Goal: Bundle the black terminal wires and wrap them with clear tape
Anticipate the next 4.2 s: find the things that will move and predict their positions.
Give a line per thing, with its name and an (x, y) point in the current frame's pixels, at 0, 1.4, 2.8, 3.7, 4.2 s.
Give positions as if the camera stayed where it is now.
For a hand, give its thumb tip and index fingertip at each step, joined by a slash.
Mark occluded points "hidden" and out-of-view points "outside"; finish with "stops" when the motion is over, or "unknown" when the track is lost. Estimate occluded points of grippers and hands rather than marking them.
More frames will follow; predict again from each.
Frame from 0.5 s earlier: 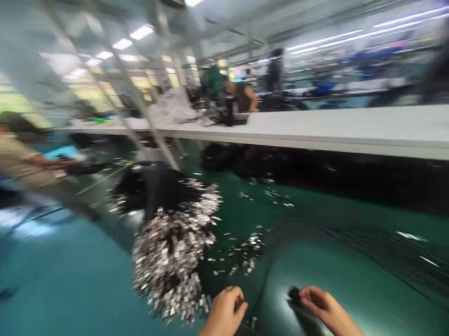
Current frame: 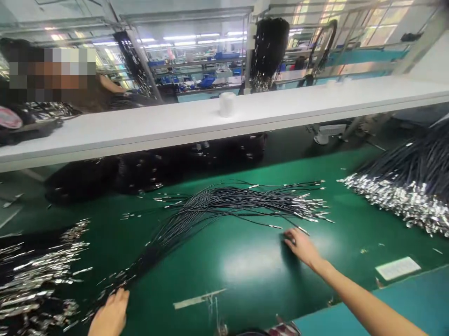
small bunch of black terminal wires: hidden (238, 212) (275, 239) (282, 232) (275, 231)
left hand: (124, 314)/(137, 296) (269, 226)/(271, 220) (322, 265)/(323, 269) (289, 224)/(287, 227) (293, 257)/(299, 260)
right hand: (285, 241)/(282, 237) (315, 244)/(315, 244) (341, 265)/(331, 265) (342, 244)/(340, 248) (338, 244)/(331, 237)

